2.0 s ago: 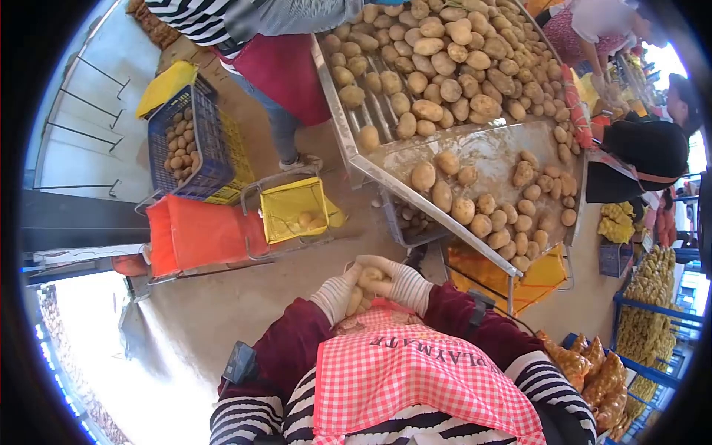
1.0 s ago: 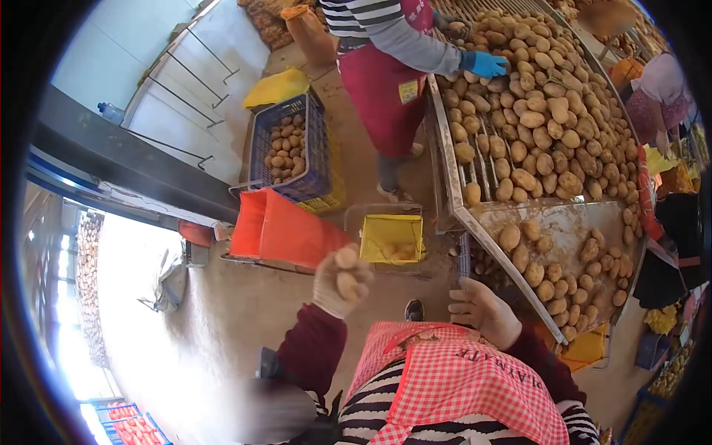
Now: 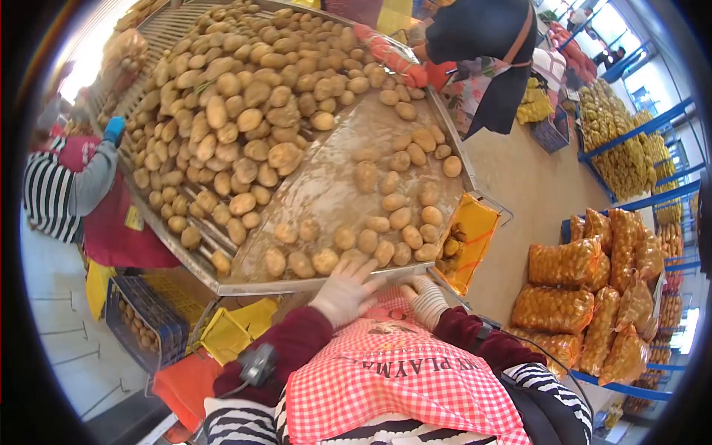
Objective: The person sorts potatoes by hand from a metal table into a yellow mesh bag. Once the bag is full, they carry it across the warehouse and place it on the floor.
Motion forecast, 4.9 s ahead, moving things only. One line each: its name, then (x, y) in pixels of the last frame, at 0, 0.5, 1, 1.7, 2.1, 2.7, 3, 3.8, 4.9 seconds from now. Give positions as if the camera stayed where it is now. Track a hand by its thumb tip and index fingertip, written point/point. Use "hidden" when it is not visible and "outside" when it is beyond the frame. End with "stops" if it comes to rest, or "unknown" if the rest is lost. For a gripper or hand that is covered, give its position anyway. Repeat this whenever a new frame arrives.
round golden potato: (432, 216) (432, 216) (424, 212) (400, 218) (387, 234) (341, 252) (275, 315) hidden hidden
left hand: (370, 298)/(377, 277) (339, 229)/(338, 203) (328, 258)/(327, 236) (412, 242)/(401, 216) (404, 248)/(387, 217) (329, 240)/(347, 234) (254, 307)/(269, 304) (307, 258)/(288, 228) (343, 254)/(340, 235)
right hand: (405, 293)/(403, 282) (407, 248)/(410, 235) (419, 219)/(416, 208) (408, 242)/(408, 228) (388, 240)/(383, 214) (344, 269)/(332, 239) (348, 265)/(347, 262) (384, 219)/(383, 214) (431, 176)/(431, 164)

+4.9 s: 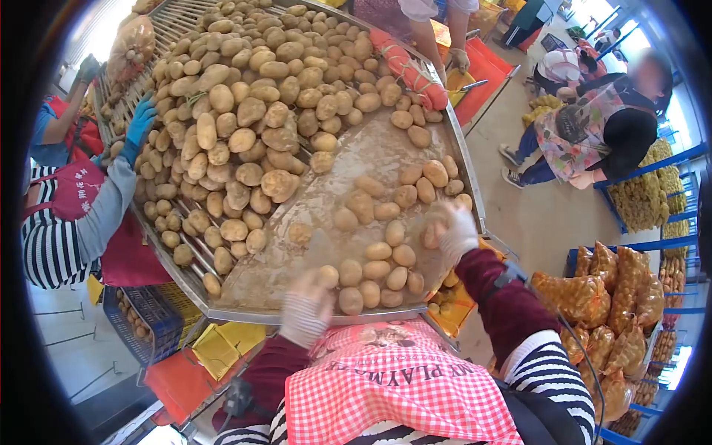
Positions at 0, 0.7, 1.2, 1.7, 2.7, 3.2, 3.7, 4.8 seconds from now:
round pale potato: hidden (416, 217) (413, 215) (360, 293) hidden hidden hidden hidden
oval pale potato: hidden hidden hidden hidden (354, 304) (301, 335) (255, 343) hidden
left hand: (331, 301)/(330, 282) (299, 298)/(286, 275) (287, 295)/(279, 274) (366, 299)/(358, 274) (305, 316)/(304, 306) (311, 350)/(305, 314) (232, 339)/(258, 327) (216, 355)/(206, 348)
right hand: (437, 220)/(439, 206) (432, 284)/(427, 278) (410, 226)/(421, 205) (362, 273)/(345, 288) (358, 285)/(358, 264) (309, 314)/(285, 326) (342, 308)/(347, 287) (305, 371)/(302, 366)

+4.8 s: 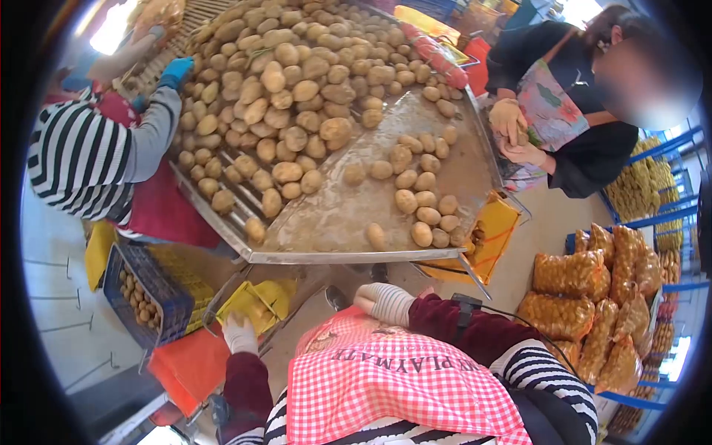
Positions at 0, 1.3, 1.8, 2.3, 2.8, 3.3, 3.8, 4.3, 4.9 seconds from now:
small brown potato: hidden hidden hidden hidden (221, 200) (221, 200) (221, 200) (221, 200) (227, 181)
left hand: (246, 319)/(233, 312) (301, 222)/(298, 215) (301, 223)/(298, 217) (304, 225)/(302, 220) (269, 220)/(266, 208) (239, 221)/(236, 210) (259, 217)/(270, 222) (230, 180)/(229, 181) (236, 179)/(229, 176)
right hand: (363, 309)/(358, 306) (390, 173)/(389, 160) (409, 234)/(401, 210) (419, 257)/(416, 234) (410, 238)/(407, 216) (289, 198)/(286, 192) (287, 168)/(283, 143) (335, 172)/(336, 145) (385, 241)/(387, 229)

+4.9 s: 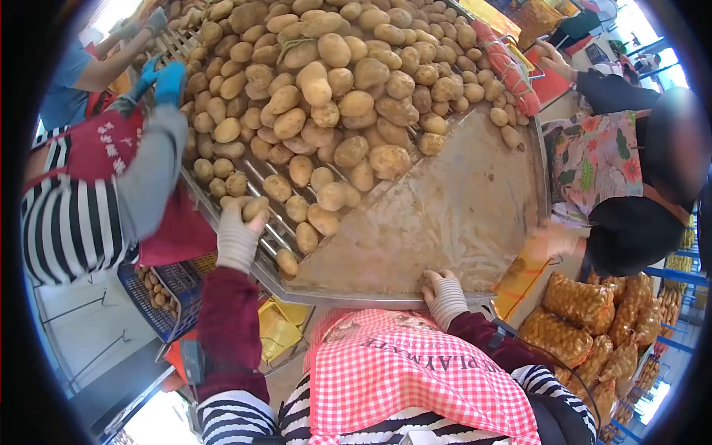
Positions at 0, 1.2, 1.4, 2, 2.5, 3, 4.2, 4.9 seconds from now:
oval tan potato: hidden hidden hidden hidden hidden hidden (308, 174) (410, 294)
left hand: (266, 214)/(257, 204) (192, 355)/(191, 351) (251, 297)/(242, 274) (284, 271)/(285, 261) (280, 255)/(275, 247) (282, 253)/(276, 245) (289, 258)/(282, 248) (419, 305)/(408, 267)
right hand: (425, 289)/(428, 273) (331, 276)/(313, 270) (329, 302)/(320, 267) (406, 263)/(394, 262) (333, 215)/(321, 182) (300, 128)/(294, 104) (314, 185)/(307, 159) (412, 272)/(395, 282)

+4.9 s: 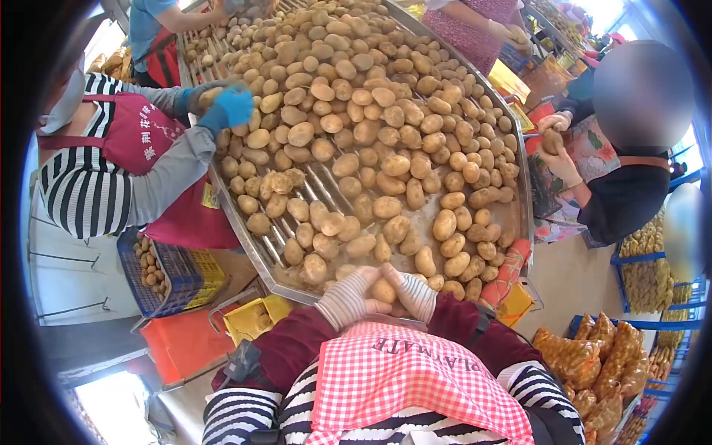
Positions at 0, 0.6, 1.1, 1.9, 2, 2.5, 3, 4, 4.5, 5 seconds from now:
oval tan potato: (383, 291) (381, 338) (295, 359) (303, 348) (304, 346) (310, 338) (268, 357) (169, 361) hidden hidden
oval tan potato: hidden (385, 317) (286, 337) hidden hidden hidden hidden hidden hidden hidden
large oblong potato: hidden hidden hidden (335, 302) (338, 307) (311, 309) (263, 332) hidden hidden hidden
left hand: (390, 304)/(385, 271) (386, 307)/(406, 305) (271, 335)/(293, 330) (342, 321)/(316, 282) (348, 327)/(325, 288) (314, 313)/(324, 296) (254, 334)/(266, 322) (165, 367)/(173, 358) (290, 317)/(289, 308) (396, 287)/(395, 265)
right hand: (385, 264)/(371, 279) (374, 304)/(366, 296) (417, 256)/(417, 237) (347, 295)/(335, 281) (336, 308)/(330, 289) (328, 311)/(322, 278) (319, 306)/(318, 302) (306, 309)/(307, 301) (394, 280)/(391, 278) (418, 273)/(423, 254)

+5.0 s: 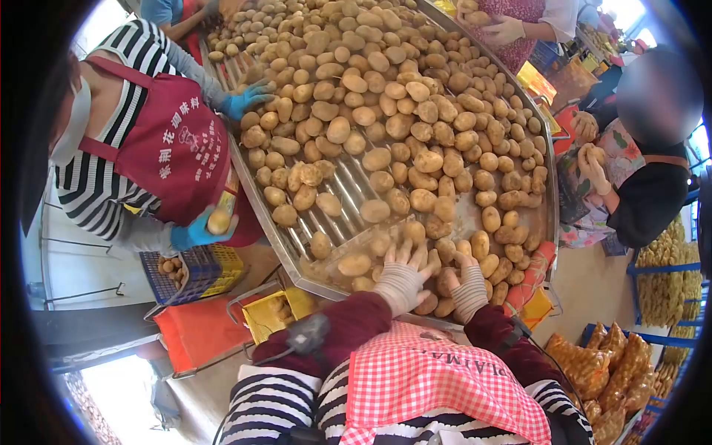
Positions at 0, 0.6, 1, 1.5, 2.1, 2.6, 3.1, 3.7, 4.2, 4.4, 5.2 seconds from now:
large rough potato: hidden hidden (457, 263) (505, 393) (499, 424) (539, 366) (534, 361) (527, 356) (491, 305) (398, 332) hidden
smooth golden potato: hidden hidden hidden hidden hidden hidden hidden (507, 308) (422, 326) (389, 359) hidden
left hand: (426, 287)/(427, 264) (309, 245)/(307, 235) (317, 250)/(317, 239) (523, 324)/(538, 310) (539, 401)/(548, 390) (542, 391)/(542, 382) (551, 364)/(545, 362) (514, 295)/(517, 303) (424, 303)/(441, 301) (381, 334)/(394, 318) (340, 312)/(341, 297)
right hand: (449, 273)/(454, 254) (402, 216)/(407, 197) (475, 258)/(452, 245) (514, 388)/(510, 375) (511, 427)/(514, 412) (527, 373)/(531, 359) (496, 349)/(510, 334) (546, 352)/(535, 338) (505, 296)/(483, 288) (417, 336)/(404, 317) (433, 310)/(438, 305)

